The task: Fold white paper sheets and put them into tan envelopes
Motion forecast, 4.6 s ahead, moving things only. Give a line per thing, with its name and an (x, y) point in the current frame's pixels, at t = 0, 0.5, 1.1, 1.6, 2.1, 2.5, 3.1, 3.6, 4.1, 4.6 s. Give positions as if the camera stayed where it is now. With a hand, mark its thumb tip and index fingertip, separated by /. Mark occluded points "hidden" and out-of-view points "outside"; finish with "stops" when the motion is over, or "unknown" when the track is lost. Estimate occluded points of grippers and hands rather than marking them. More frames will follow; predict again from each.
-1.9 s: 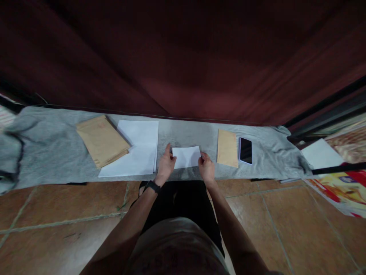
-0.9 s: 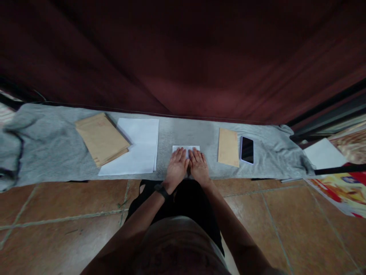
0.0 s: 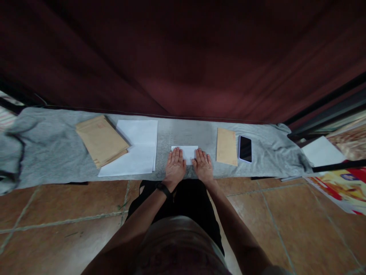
right hand: (193, 161)/(196, 151) (186, 159)/(186, 150) (188, 159)/(188, 150) (193, 160)/(195, 150) (195, 160)/(197, 151) (195, 160)/(197, 150) (185, 164)/(185, 153) (193, 163)/(195, 152) stops

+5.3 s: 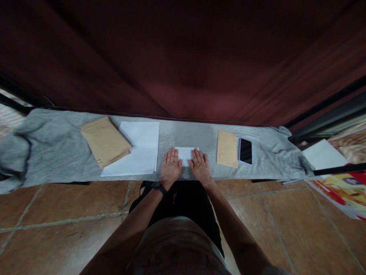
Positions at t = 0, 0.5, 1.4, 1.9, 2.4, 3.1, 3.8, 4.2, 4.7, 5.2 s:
left hand: (180, 161)/(177, 150) (179, 162)/(176, 151) (180, 151)/(177, 147) (183, 161)/(174, 148) (175, 159)/(177, 146) (189, 170)/(191, 159) (186, 171)/(181, 158) (185, 166)/(183, 154) (184, 163)/(181, 152) (183, 164)/(179, 153)
right hand: (190, 162)/(192, 152) (194, 163)/(197, 153) (194, 163)/(192, 154) (198, 160)/(198, 159) (202, 163)/(203, 157) (186, 164)/(186, 155) (191, 165)/(194, 154) (194, 165)/(197, 154) (194, 165)/(197, 154) (198, 161)/(201, 153)

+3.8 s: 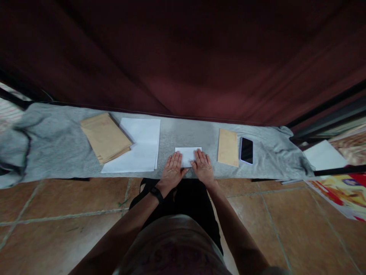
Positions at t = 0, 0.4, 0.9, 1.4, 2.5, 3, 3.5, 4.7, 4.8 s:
left hand: (187, 169)/(182, 156) (186, 164)/(184, 152) (185, 161)/(182, 150) (183, 162)/(180, 151) (186, 162)/(184, 151) (190, 165)/(190, 155) (188, 165)/(189, 155) (192, 173)/(191, 161) (191, 170)/(191, 160)
right hand: (192, 163)/(195, 152) (194, 163)/(198, 152) (194, 163)/(198, 152) (199, 159)/(202, 151) (201, 157)/(202, 159) (199, 157)/(201, 151) (190, 162)/(192, 152) (197, 164)/(201, 154) (196, 163)/(198, 153)

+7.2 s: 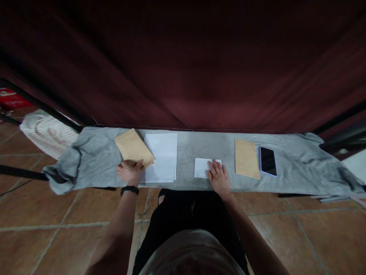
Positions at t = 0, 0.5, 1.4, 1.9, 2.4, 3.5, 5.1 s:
tan envelope: (134, 149) (146, 153) (172, 163) (180, 164) (180, 169) (185, 175) (193, 175)
right hand: (208, 172)/(209, 163) (208, 172)/(209, 163) (210, 172)/(209, 164) (200, 171)/(198, 173) (202, 176)/(197, 177) (211, 179)/(209, 179) unknown

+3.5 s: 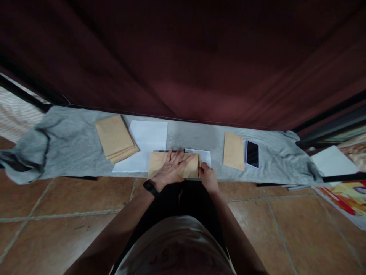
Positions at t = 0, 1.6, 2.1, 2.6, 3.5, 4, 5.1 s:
tan envelope: (174, 165) (181, 165) (182, 167) (177, 163) (167, 157) (166, 156) (165, 153)
left hand: (182, 178)/(192, 156) (185, 177)/(197, 158) (182, 175)/(196, 158) (177, 170)/(190, 153) (169, 167)/(173, 144) (169, 167)/(173, 144) (169, 163)/(168, 140)

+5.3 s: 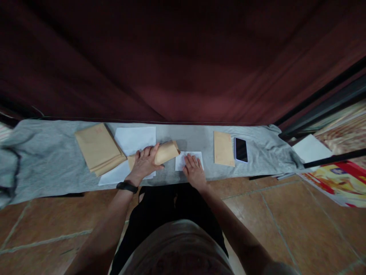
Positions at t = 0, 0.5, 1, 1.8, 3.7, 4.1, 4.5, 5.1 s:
tan envelope: (154, 157) (153, 158) (152, 158) (152, 159) (167, 174) (155, 167) (154, 166) (152, 167)
left hand: (162, 166)/(158, 144) (159, 169)/(159, 146) (158, 169)/(155, 146) (161, 173)/(159, 148) (162, 182)/(175, 163) (154, 176)/(159, 154) (154, 176)/(157, 153) (155, 176)/(156, 153)
right hand: (185, 168)/(185, 158) (181, 173)/(180, 163) (195, 170)/(196, 160) (191, 168)/(190, 160) (184, 175)/(181, 174) (196, 163)/(203, 157) (198, 160)/(199, 160) (202, 164)/(200, 164)

